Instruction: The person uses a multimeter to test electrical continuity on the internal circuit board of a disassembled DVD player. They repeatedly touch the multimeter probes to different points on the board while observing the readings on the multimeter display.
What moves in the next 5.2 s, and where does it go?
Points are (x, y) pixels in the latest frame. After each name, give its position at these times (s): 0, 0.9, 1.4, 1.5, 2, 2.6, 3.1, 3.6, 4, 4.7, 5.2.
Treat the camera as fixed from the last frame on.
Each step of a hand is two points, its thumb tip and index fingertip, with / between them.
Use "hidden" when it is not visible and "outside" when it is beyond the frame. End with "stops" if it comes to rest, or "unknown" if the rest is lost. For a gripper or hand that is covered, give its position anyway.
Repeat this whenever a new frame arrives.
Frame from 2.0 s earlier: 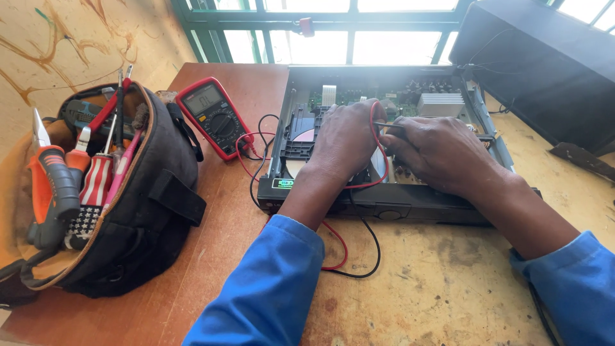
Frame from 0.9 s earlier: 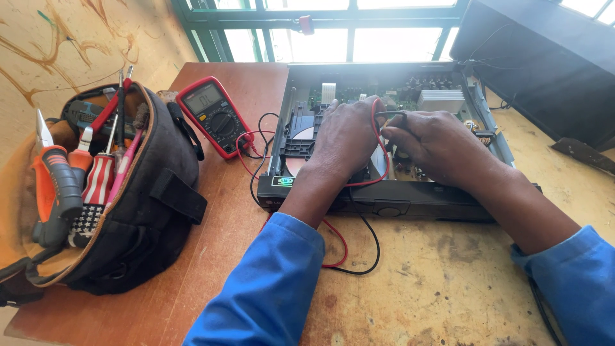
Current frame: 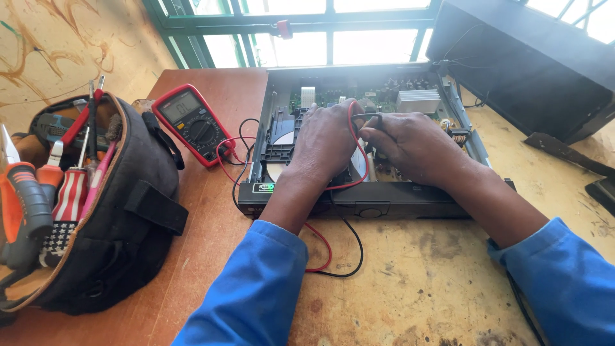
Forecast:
black multimeter probe with lead: (372, 123) (376, 121) (379, 122) (379, 121) (377, 121) (377, 120) (377, 121) (377, 122) (378, 122) (384, 113) (381, 118)
right hand: (365, 125)/(366, 138) (366, 124)/(372, 140) (367, 123)/(370, 138) (367, 124)/(370, 137) (367, 124)/(372, 136) (368, 124)/(370, 137) (368, 126)/(371, 136) (368, 125)/(371, 138) (368, 124)/(372, 138) (374, 115)/(374, 124) (371, 120)/(372, 125)

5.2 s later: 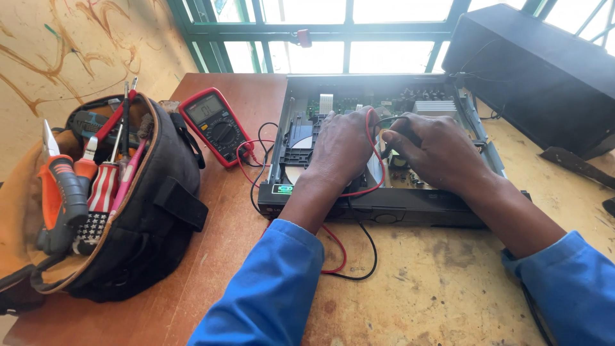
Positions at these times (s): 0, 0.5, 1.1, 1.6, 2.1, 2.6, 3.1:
black multimeter probe with lead: (397, 127) (397, 127) (401, 124) (394, 126) (391, 133) (387, 140) (392, 121)
left hand: (376, 127)/(374, 130) (368, 126)/(367, 139) (373, 129)/(371, 131) (365, 133)/(361, 136) (369, 141)/(367, 142) (361, 145)/(358, 146) (359, 135)/(357, 133)
right hand: (388, 128)/(388, 133) (384, 135)/(390, 141) (387, 128)/(399, 143) (387, 130)/(412, 145) unknown

